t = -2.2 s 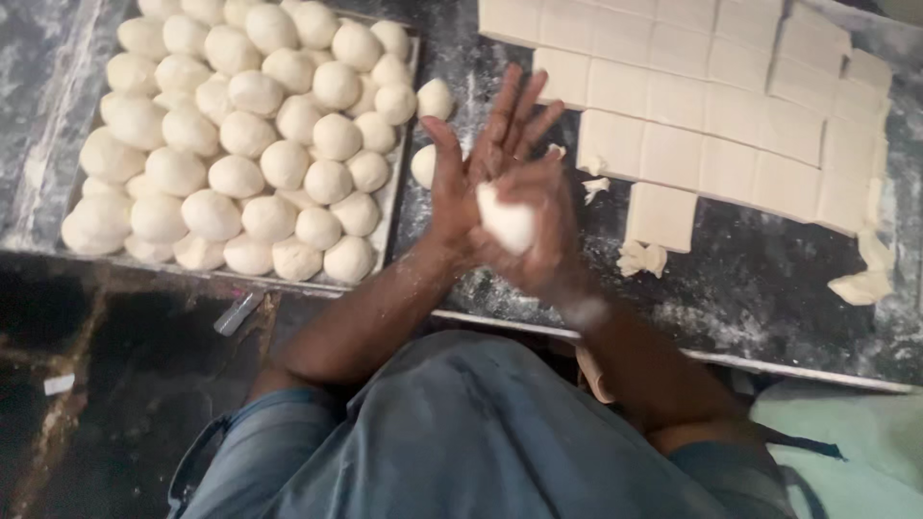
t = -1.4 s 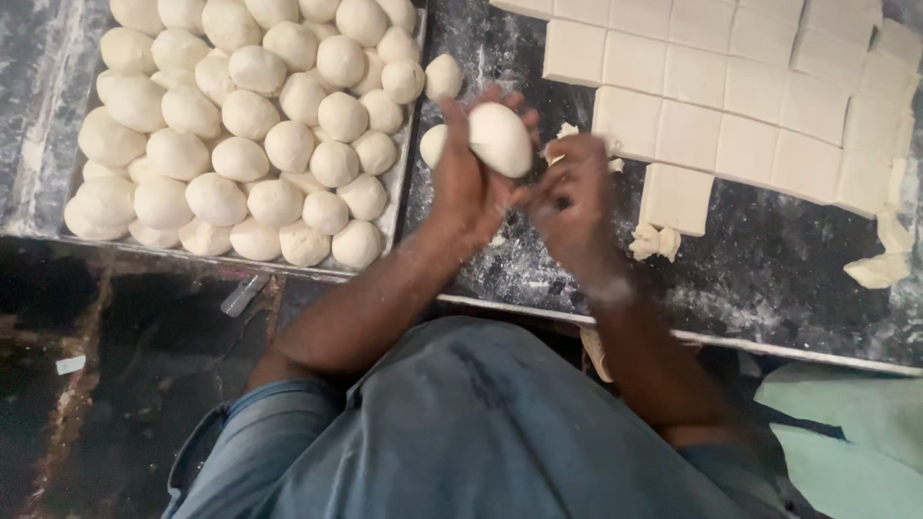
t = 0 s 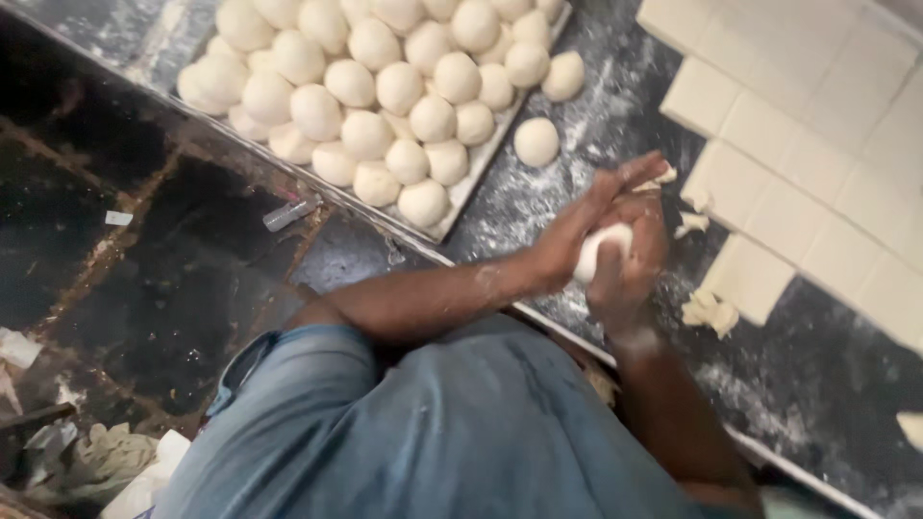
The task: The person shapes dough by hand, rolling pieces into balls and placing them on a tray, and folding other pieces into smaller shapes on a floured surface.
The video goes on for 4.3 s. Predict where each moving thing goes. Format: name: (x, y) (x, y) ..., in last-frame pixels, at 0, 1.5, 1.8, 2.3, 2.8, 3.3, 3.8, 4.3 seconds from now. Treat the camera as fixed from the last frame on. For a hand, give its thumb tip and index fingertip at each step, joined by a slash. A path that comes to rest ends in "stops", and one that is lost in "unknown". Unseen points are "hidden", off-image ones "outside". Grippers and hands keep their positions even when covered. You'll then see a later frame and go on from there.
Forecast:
lump of dough scraps: (708, 311) (708, 311) (708, 311) (708, 311) (682, 280) (625, 205) (607, 169) (640, 218)
left hand: (597, 174)/(654, 161) (228, 65)/(252, 77) (216, 98)/(236, 123) (506, 139)/(504, 156) (560, 175)/(555, 190) (585, 189)/(579, 206) (549, 194)/(548, 211) (521, 197)/(520, 216)
right hand: (605, 233)/(607, 221) outside (455, 88)/(459, 82) (582, 201)/(607, 172) (674, 277)/(705, 258) (599, 205)/(609, 183) (596, 153)/(607, 161) (637, 209)/(649, 205)

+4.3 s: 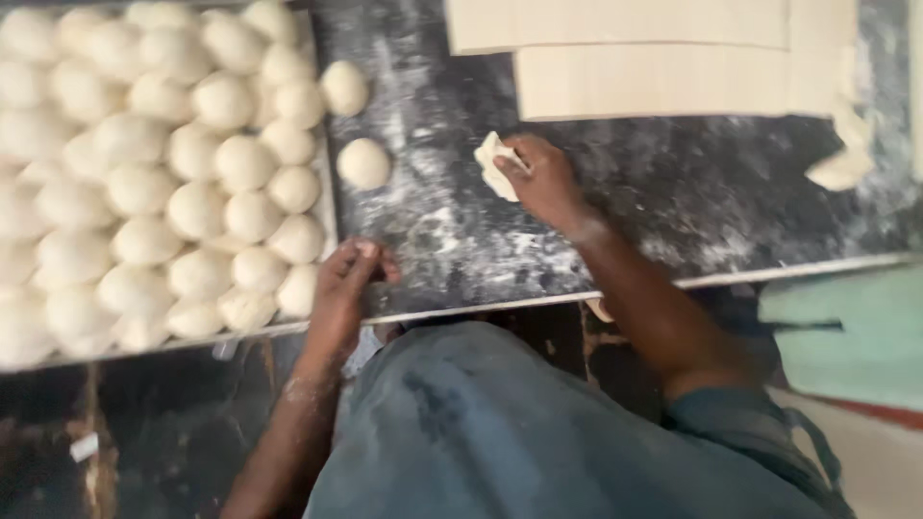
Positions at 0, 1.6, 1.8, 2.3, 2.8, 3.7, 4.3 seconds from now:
lump of dough scraps: (498, 164) (428, 249) (442, 212) (500, 163) (483, 171) (468, 144) (475, 130)
left hand: (364, 246)/(379, 259) (418, 217)/(419, 239) (414, 199)/(418, 201) (477, 154)/(494, 158) (497, 171)/(481, 151) (476, 145)/(453, 130) (443, 91)/(452, 103)
right hand: (488, 159)/(498, 144) (818, 79)/(822, 86) (851, 41)/(852, 43) (500, 191)/(500, 181) (511, 196)/(481, 151) (499, 89)/(470, 106) (496, 147)/(483, 127)

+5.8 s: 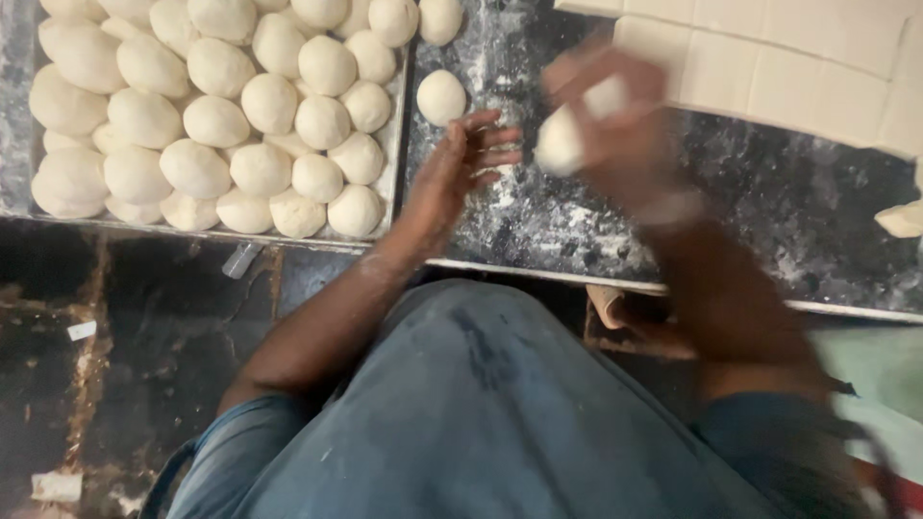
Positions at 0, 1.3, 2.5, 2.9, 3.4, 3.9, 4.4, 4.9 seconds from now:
lump of dough scraps: (574, 130) (520, 158) (454, 131) (519, 132) (493, 229) (469, 141) (555, 121) (512, 126)
small torn dough bits: hidden hidden (555, 86) (570, 68) stops
left hand: (449, 126)/(488, 120) (517, 118)/(538, 109) (428, 78)/(449, 74) (493, 104)/(493, 86) (512, 231)/(515, 235) (463, 90)/(478, 102) (536, 75)/(553, 25) (431, 25)/outside
right hand: (561, 83)/(555, 103) (540, 138)/(533, 122) (536, 145)/(545, 117) (520, 153)/(540, 114) (514, 224)/(509, 213) (573, 123)/(587, 110) (562, 82)/(544, 83) (460, 155)/(511, 90)

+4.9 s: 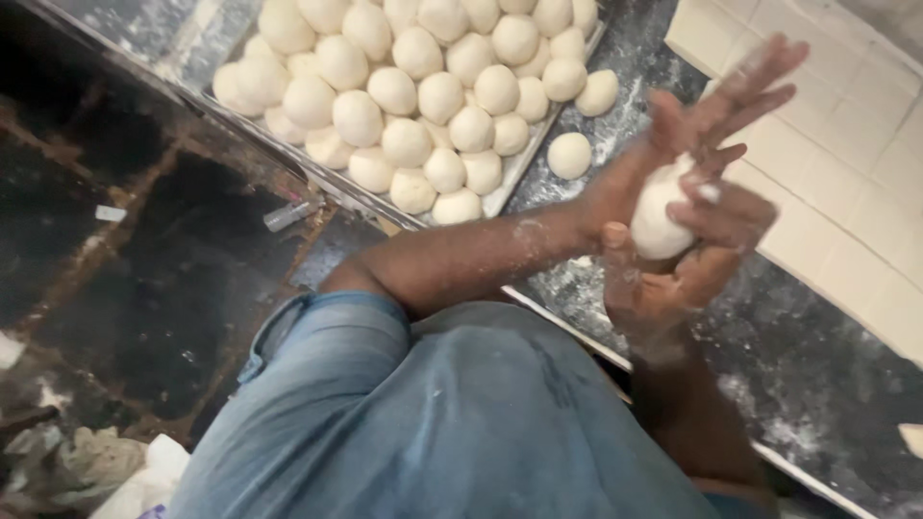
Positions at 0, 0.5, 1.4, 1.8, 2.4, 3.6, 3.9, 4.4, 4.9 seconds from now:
lump of dough scraps: (665, 211) (586, 139) (477, 111) (329, 167) outside hidden hidden hidden hidden
flat dough square: (707, 36) (707, 36) (707, 36) (707, 36) (707, 36) (542, 215) (601, 256) (576, 270) (563, 227)
small torn dough bits: (644, 192) (644, 192) (644, 192) (644, 192) (644, 192) (644, 192) (644, 192) (644, 192) (651, 230)
left hand: (645, 122)/(756, 75) (471, 47)/(627, 14) outside (252, 51)/(370, 32) (182, 140)/(215, 146) (548, 202)/(543, 191) (590, 245)/(582, 219) (577, 225)/(577, 245) (568, 176)/(570, 192)
right hand: (625, 215)/(688, 185) (531, 146)/(594, 96) (422, 133)/(445, 89) (321, 209)/(296, 146) outside (577, 205)/(589, 194) (573, 260)/(595, 244) (599, 214)/(616, 201) (636, 228)/(651, 216)

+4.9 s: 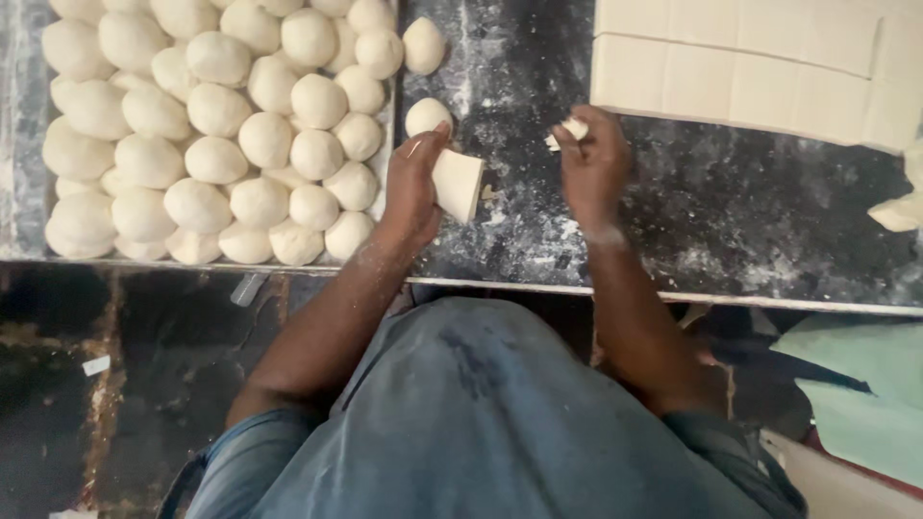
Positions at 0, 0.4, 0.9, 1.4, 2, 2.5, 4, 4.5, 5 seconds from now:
flat dough square: (456, 183) (464, 170) (497, 148) (505, 123) (516, 119) (500, 147) (333, 187) hidden hidden
small torn dough bits: (568, 133) (552, 138) (558, 116) stops
left hand: (440, 125)/(452, 139) (434, 108)/(454, 124) (503, 129)/(501, 134) (525, 97)/(510, 112) (459, 96)/(533, 50) (341, 71)/outside (174, 158)/(242, 104) (217, 234)/(251, 231) (244, 232)/(271, 240)
right hand: (551, 138)/(561, 118) (555, 130)/(550, 122) (531, 146)/(504, 139) (558, 138)/(508, 116) (456, 207)/(504, 95) (419, 184)/(450, 124) (254, 208)/(243, 156) unknown

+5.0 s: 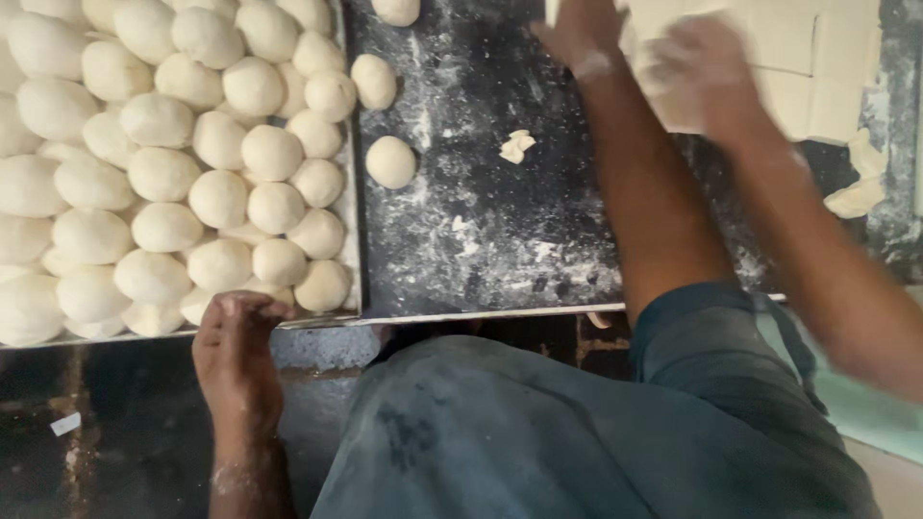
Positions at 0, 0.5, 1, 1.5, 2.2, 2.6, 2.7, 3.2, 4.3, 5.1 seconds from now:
large flat dough square: (574, 20) (536, 120) (578, 225) (544, 231) (508, 213) (515, 274) (506, 277) (532, 307) (527, 230) (487, 208)
left hand: (233, 300)/(261, 304) (475, 175)/(460, 152) (537, 201)/(517, 170) (506, 165)/(521, 165) (460, 175)/(480, 181) (482, 239)/(491, 218) (494, 256)/(494, 226) (521, 293)/(521, 292) (455, 148)/(528, 108) (435, 151)/(483, 132)
right hand: (535, 19)/(565, 7) (546, 86)/(547, 87) (529, 235)/(534, 211) (520, 186)/(514, 109) (503, 204)/(504, 156) (508, 266)/(490, 235) (495, 273)/(482, 243) (569, 294)/(556, 279) (479, 231)/(511, 146) (483, 211)/(501, 163)

